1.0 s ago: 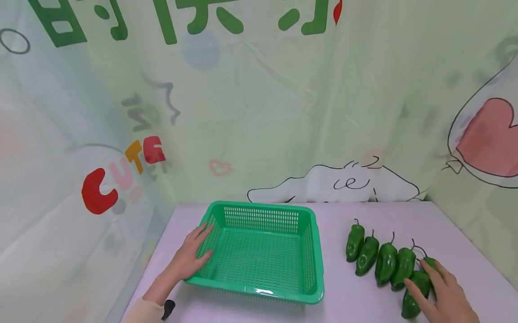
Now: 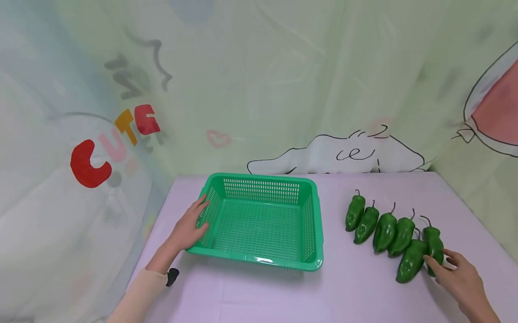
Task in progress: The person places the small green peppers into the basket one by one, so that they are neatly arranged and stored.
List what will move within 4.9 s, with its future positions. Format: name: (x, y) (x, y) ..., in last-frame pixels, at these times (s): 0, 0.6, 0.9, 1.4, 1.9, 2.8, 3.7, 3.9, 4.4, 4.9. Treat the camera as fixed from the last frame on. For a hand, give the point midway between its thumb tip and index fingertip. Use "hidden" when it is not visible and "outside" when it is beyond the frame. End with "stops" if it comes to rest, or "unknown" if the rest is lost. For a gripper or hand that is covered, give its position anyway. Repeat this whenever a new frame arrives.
small green pepper: (434, 246) (432, 244) (434, 245) (435, 245) (437, 245) hidden (291, 182) (265, 186) (228, 197) (221, 214)

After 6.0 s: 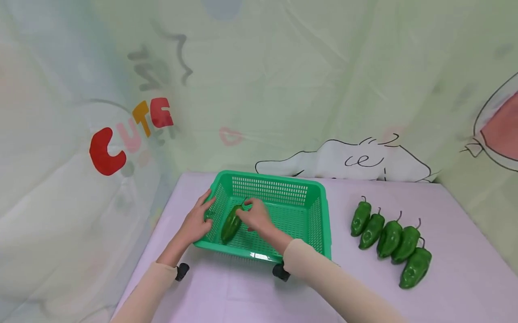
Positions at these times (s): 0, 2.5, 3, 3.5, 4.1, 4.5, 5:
small green pepper: (415, 267) (413, 269) (418, 261) (400, 241) (378, 215) (343, 208) (313, 205)
right hand: (253, 207) (437, 249) (439, 245) unknown

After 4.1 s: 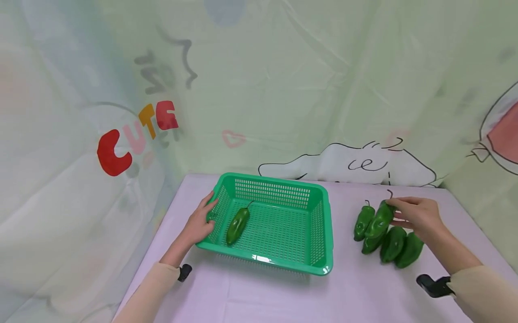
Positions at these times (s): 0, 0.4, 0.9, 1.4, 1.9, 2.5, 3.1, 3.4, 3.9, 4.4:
small green pepper: (380, 220) (345, 211) (315, 208) (279, 209) (262, 218) (253, 229) (245, 228) stops
right hand: (403, 201) (365, 191) (332, 187) (296, 190) (276, 199) (269, 210) (268, 209) (271, 204) (284, 193) (326, 191)

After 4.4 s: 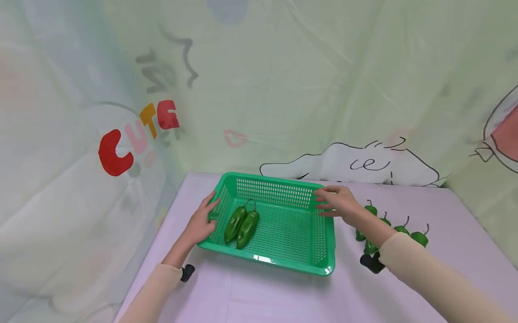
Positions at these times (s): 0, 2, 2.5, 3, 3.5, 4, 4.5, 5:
small green pepper: (418, 240) hidden hidden (373, 220) (327, 207) (289, 206) (270, 215) (263, 224)

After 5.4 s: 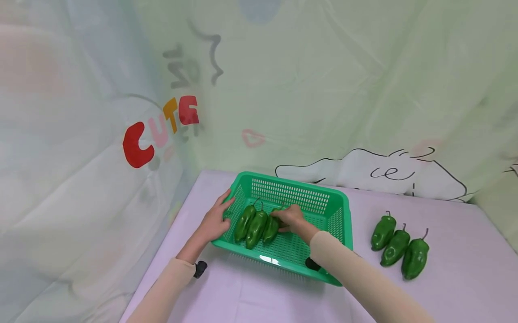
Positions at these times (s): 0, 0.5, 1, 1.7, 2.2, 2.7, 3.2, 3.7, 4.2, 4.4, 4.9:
small green pepper: (415, 258) (415, 258) (415, 258) (415, 258) (415, 258) (420, 260) (419, 261) (422, 244) (425, 223) (409, 222) (351, 211)
right hand: (287, 215) (299, 205) (312, 197) (380, 195) (434, 225) (438, 240) (433, 243) (440, 230) (437, 207) (423, 205) (366, 194)

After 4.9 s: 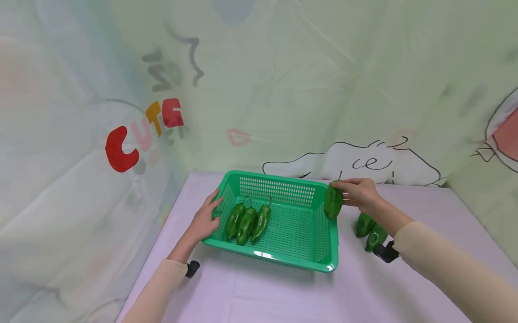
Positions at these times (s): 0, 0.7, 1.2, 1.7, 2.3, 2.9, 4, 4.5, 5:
small green pepper: (333, 200) (290, 204) (281, 222) (274, 228) stops
right hand: (347, 184) (302, 189) (292, 207) (290, 210) (305, 179) (328, 178) (400, 206) (403, 212) (405, 219)

